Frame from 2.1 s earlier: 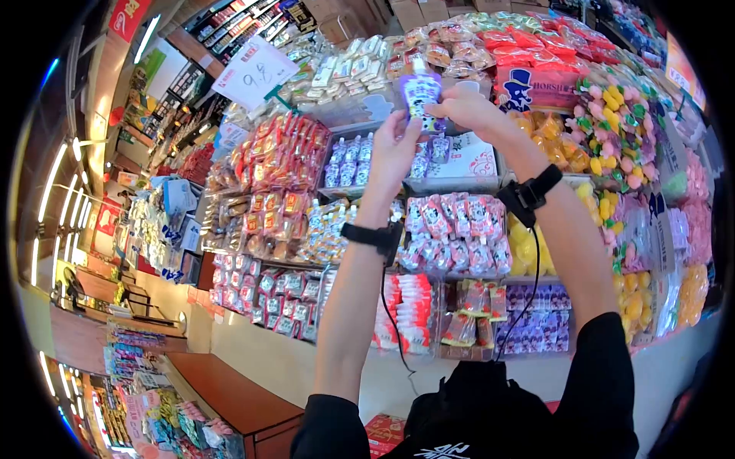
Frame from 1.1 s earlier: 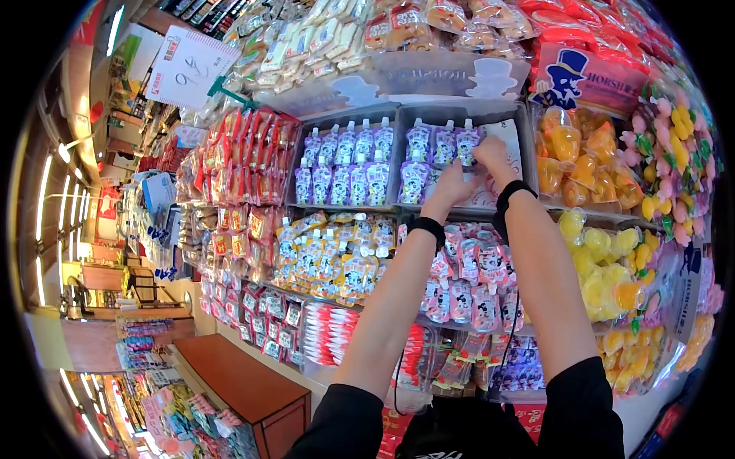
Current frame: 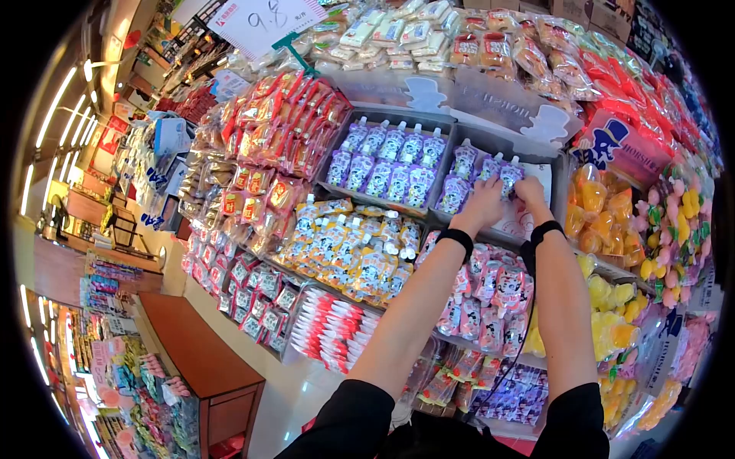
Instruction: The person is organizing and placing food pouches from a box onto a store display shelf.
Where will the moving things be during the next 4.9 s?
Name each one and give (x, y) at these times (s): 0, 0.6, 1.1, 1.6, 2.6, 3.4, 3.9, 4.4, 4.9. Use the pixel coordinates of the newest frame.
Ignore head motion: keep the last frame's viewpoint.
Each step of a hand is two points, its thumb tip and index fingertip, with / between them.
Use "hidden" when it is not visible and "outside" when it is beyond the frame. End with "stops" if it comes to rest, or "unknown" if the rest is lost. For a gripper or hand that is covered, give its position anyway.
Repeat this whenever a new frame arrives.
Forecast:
purple spouted pouch with cow print: (510, 177) (516, 178) (507, 176) (506, 177) (470, 369) hidden hidden hidden hidden
left hand: (502, 203)/(498, 179) (503, 206)/(493, 179) (505, 204)/(493, 175) (501, 207)/(494, 178) outside outside unknown
right hand: (518, 178)/(520, 182) (526, 180)/(526, 183) (516, 177)/(518, 181) (515, 178)/(516, 185) (558, 390)/(552, 378) outside unknown

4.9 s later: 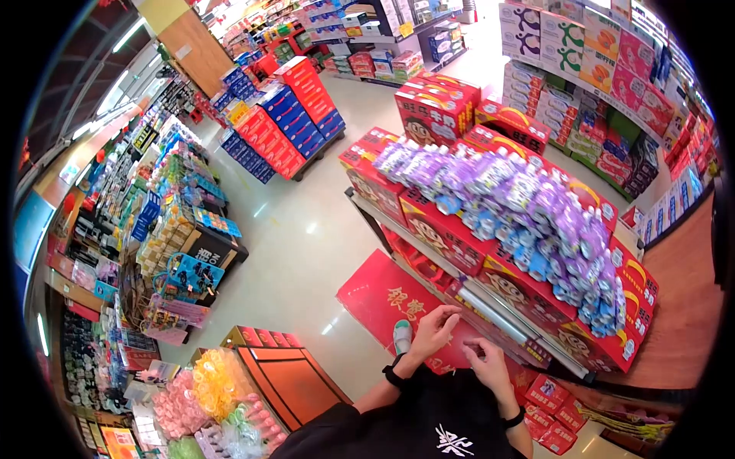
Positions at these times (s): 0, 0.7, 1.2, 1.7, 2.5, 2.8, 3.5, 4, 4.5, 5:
purple spouted pouch with cow print: (399, 161) (399, 161) (399, 161) (399, 161) (385, 179) (380, 187) (359, 222) (329, 328) (334, 433) outside
left hand: (457, 323)/(460, 315) (350, 232)/(355, 229) (375, 169)/(384, 179) (378, 165)/(381, 173) (364, 175)/(366, 181) (359, 187)/(361, 193) (352, 230)/(355, 225) (326, 337)/(323, 333) (339, 438)/(334, 434) outside
right hand: (467, 351)/(468, 345) (354, 265)/(358, 262) (369, 202)/(371, 200) (380, 195)/(382, 195) (381, 188)/(378, 193) (376, 192)/(374, 193) (361, 232)/(360, 230) (330, 333)/(331, 325) (335, 438)/(332, 430) outside

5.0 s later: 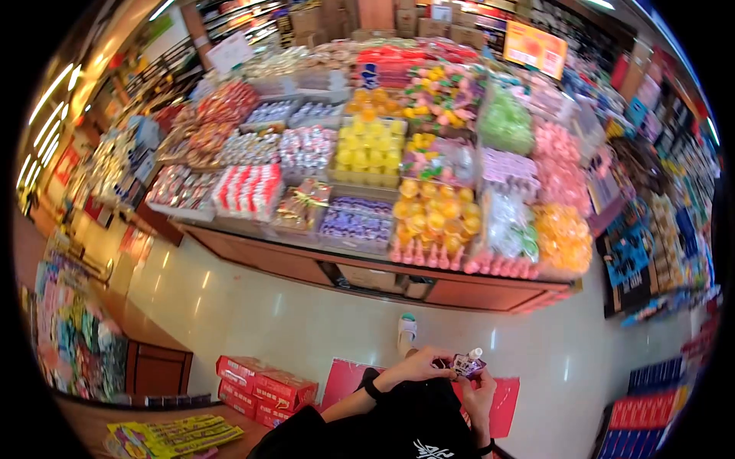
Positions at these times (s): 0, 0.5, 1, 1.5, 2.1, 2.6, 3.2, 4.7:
purple spouted pouch with cow print: (466, 365) (410, 277) (354, 231) (291, 205) (240, 143) (267, 72) (304, 101) (305, 103)
left hand: (455, 373)/(454, 366) (402, 287)/(401, 283) (347, 242)/(344, 233) (284, 216)/(283, 209) (232, 155)/(234, 148) (265, 83)/(264, 82) (302, 102)/(299, 102) (303, 108)/(298, 108)
right hand: (460, 373)/(466, 369) (411, 294)/(416, 288) (354, 237)/(360, 231) (292, 214)/(297, 209) (244, 152)/(246, 147) (271, 79)/(275, 78) (307, 108)/(311, 107) (304, 105)/(309, 108)

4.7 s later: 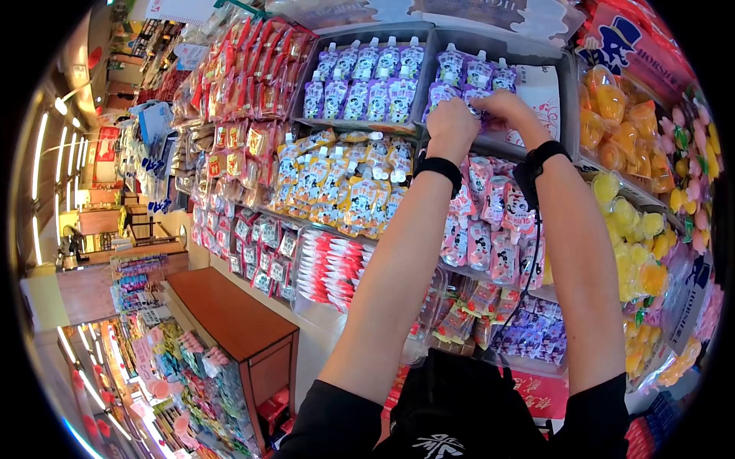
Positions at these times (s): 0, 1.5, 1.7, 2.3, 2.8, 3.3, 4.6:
left hand: (475, 118)/(457, 111) outside outside outside outside outside outside
right hand: (469, 98)/(482, 107) outside outside outside outside outside outside

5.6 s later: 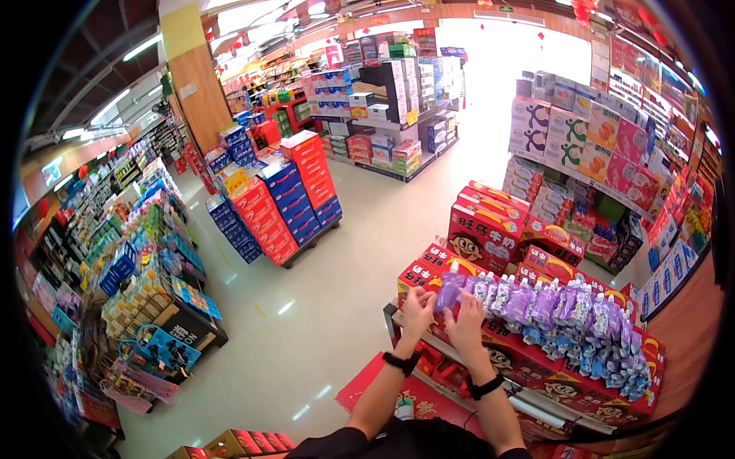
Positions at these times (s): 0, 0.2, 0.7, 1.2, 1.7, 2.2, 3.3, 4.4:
plain purple spouted pouch: (449, 291) (446, 332) (495, 405) (531, 440) outside outside hidden hidden
left hand: (433, 293)/(425, 289) (430, 338)/(421, 337) (486, 407)/(489, 398) (524, 444)/(527, 439) outside outside unknown
right hand: (448, 308)/(461, 290) (449, 347)/(468, 323) (506, 411)/(509, 410) (537, 458)/(543, 452) outside unknown

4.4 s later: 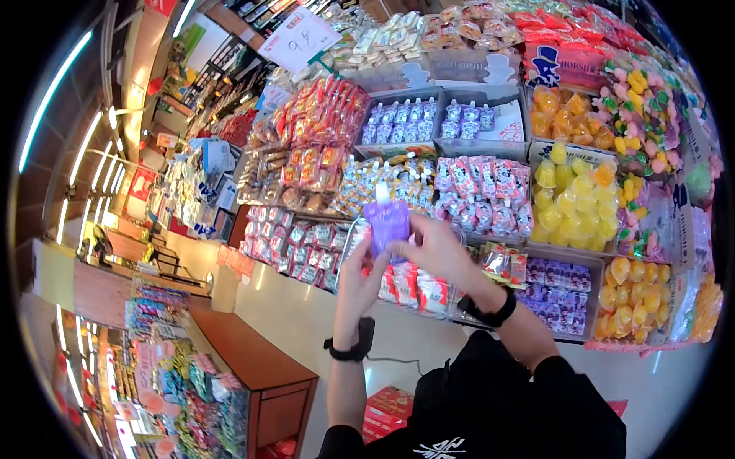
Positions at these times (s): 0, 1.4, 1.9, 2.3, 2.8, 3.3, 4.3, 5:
plain purple spouted pouch: (388, 227) (486, 129) (485, 135) (485, 135) hidden hidden hidden hidden
left hand: (386, 253)/(382, 242) (478, 125)/(473, 126) (468, 132)/(464, 124) (451, 223)/(453, 215) (445, 400)/(426, 372) outside unknown
right hand: (396, 244)/(399, 228) (487, 128)/(489, 130) (485, 110)/(496, 107) (429, 152)/(431, 143) (334, 377)/(324, 362) outside unknown

